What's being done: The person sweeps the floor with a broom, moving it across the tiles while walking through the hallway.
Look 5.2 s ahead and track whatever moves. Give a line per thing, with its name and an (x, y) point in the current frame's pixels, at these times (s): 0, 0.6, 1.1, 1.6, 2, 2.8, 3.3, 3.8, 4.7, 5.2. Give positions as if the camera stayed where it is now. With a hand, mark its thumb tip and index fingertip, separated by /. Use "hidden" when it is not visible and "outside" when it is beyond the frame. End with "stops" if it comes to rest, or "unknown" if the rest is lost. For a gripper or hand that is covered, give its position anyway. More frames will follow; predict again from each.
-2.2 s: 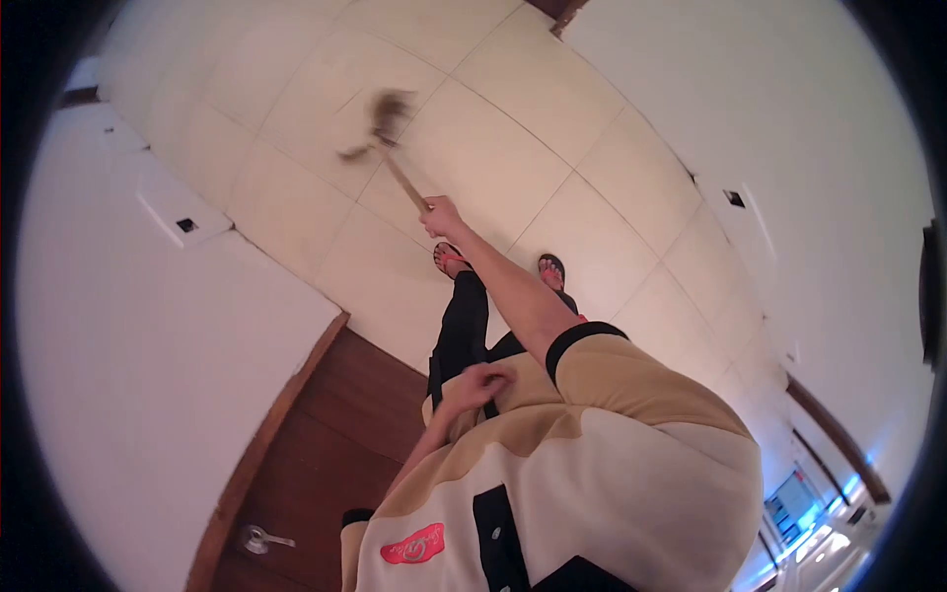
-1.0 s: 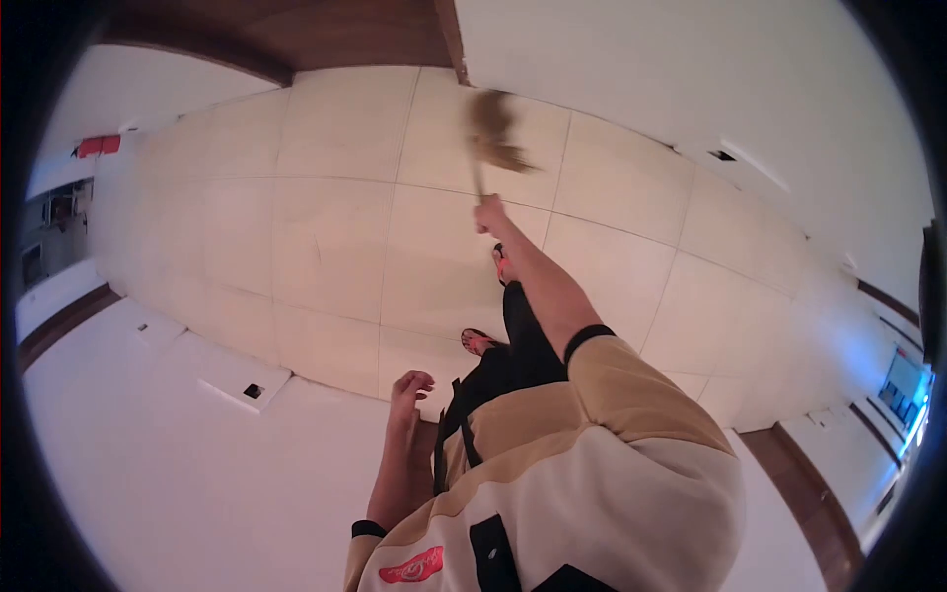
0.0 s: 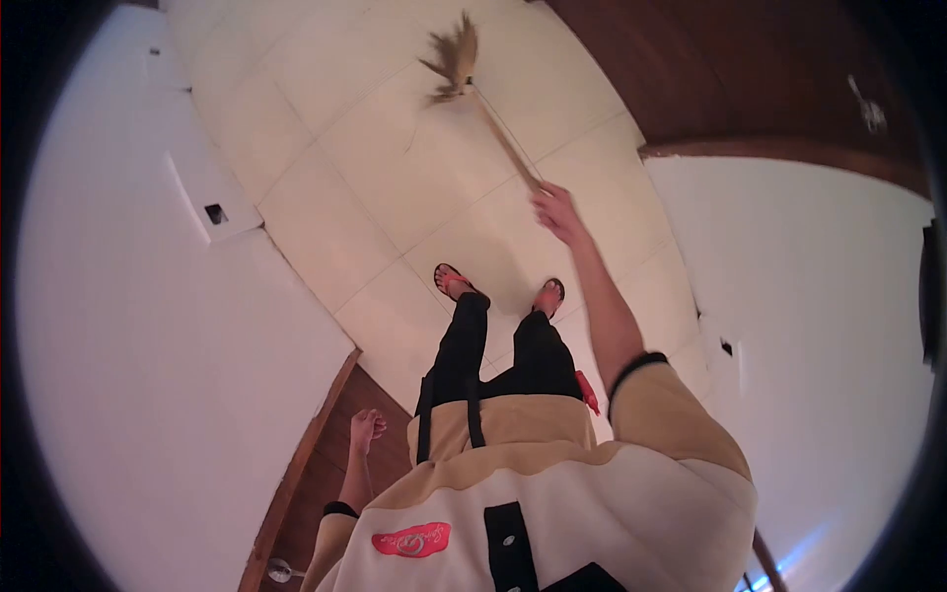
grass broom with wooden handle: (479, 101) (422, 201) (387, 50) (604, 135) outside outside outside (576, 52) (610, 99) outside
left hand: (375, 411)/(379, 418) (392, 431)/(398, 436) (377, 405)/(382, 410) (381, 363)/(386, 367) (386, 331)/(393, 336) (419, 349)/(428, 355) (399, 333)/(409, 338) (426, 322)/(436, 327) (431, 327)/(438, 333) (430, 344)/(439, 347)
right hand: (534, 200)/(531, 184) (436, 239)/(442, 241) (499, 161)/(498, 152) (609, 149)/(612, 153) (591, 33)/(586, 38) outside (493, 4)/(491, 7) (636, 101)/(636, 104) (632, 133)/(634, 133) outside

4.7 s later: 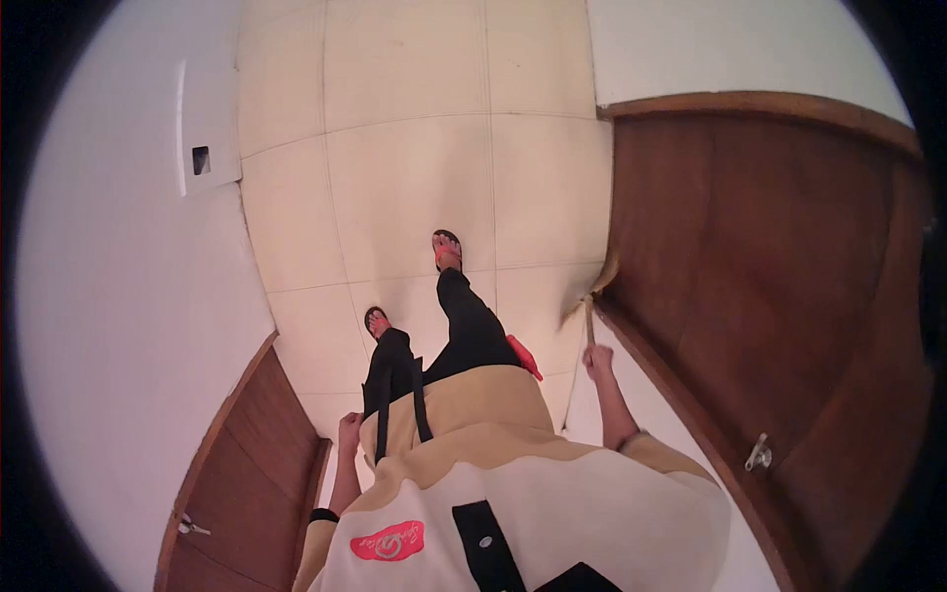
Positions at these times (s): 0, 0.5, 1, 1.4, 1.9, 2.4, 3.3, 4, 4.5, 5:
grass broom with wooden handle: (589, 305) (520, 60) (423, 148) (372, 168) (385, 360) outside (273, 113) (239, 156) (244, 200) (239, 45)
left hand: (361, 413)/(364, 417) (358, 430)/(363, 434) (395, 434)/(401, 436) (456, 433)/(461, 432) (485, 433)/(489, 431) (500, 382)/(510, 382) (464, 327)/(476, 327) (445, 386)/(453, 384) (265, 309)/(272, 310) unknown
right hand: (583, 343)/(584, 346) (576, 202)/(572, 198) (460, 170)/(459, 172) (477, 253)/(483, 252) (426, 326)/(424, 324) outside (370, 30)/(370, 28) (283, 109)/(283, 107) (325, 162)/(321, 158) (292, 13)/(290, 15)

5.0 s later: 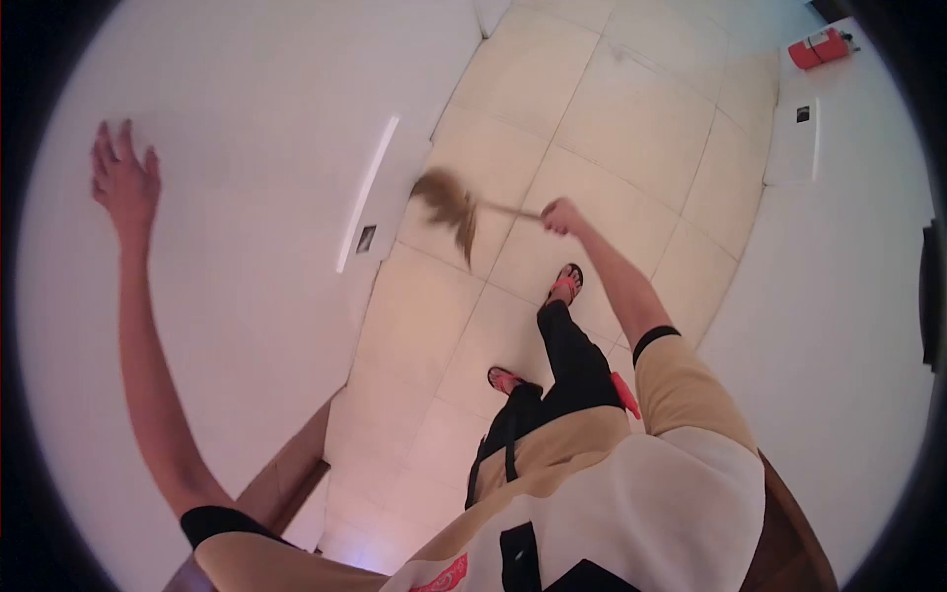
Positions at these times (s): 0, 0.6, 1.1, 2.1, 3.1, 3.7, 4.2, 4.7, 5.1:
grass broom with wooden handle: (476, 206) (486, 59) (519, 61) (674, 64) (674, 39) (664, 345) (737, 249) (739, 224) (683, 194)
left hand: (143, 143)/(128, 115) (168, 44)/(155, 11) (170, 42)/(156, 8) (169, 43)/(151, 9) (159, 61)/(141, 30) (156, 62)/(142, 25) outside outside outside
right hand: (546, 224)/(542, 222) (525, 104)/(526, 102) (563, 105)/(565, 103) (674, 165)/(681, 157) (654, 107)/(650, 108) (641, 467)/(647, 453) (707, 240)/(710, 240) (713, 326)/(719, 321) (657, 205)/(660, 207)

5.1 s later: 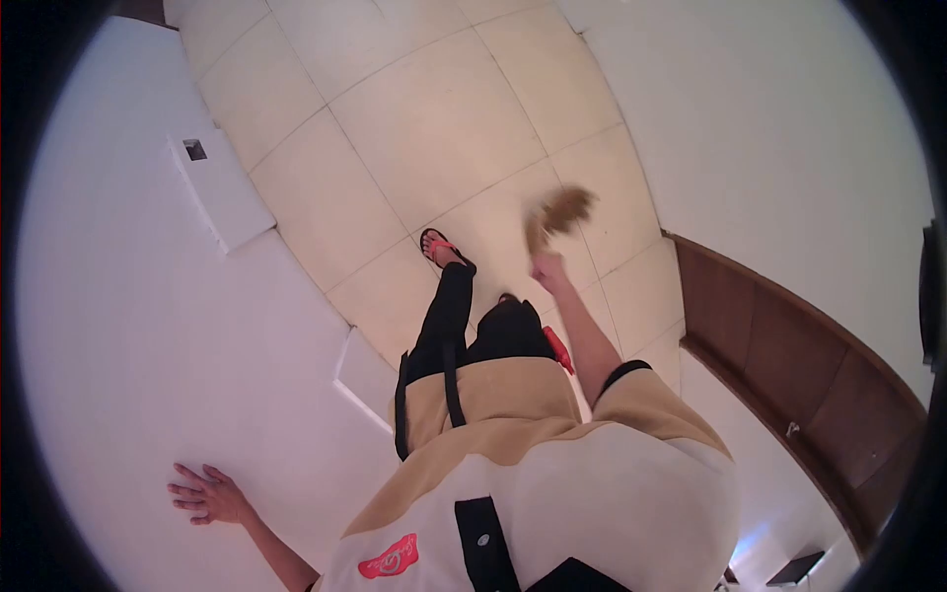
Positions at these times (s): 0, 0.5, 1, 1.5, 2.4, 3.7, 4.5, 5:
grass broom with wooden handle: (545, 225) (498, 130) (407, 182) (405, 32) (491, 120) (477, 55) (482, 157) (543, 92)
left hand: (204, 472)/(177, 468) (201, 468)/(175, 467) (198, 465)/(175, 465) (201, 468)/(176, 466) (202, 467)/(176, 466) (213, 444)/(179, 453) (202, 465)/(174, 467) (197, 466)/(169, 473)
right hand: (537, 264)/(540, 265) (590, 271)/(588, 247) (421, 223)/(422, 223) (428, 50)/(426, 50) (542, 196)/(543, 195) (536, 181)/(537, 167) (458, 216)/(462, 219) (620, 246)/(617, 235)

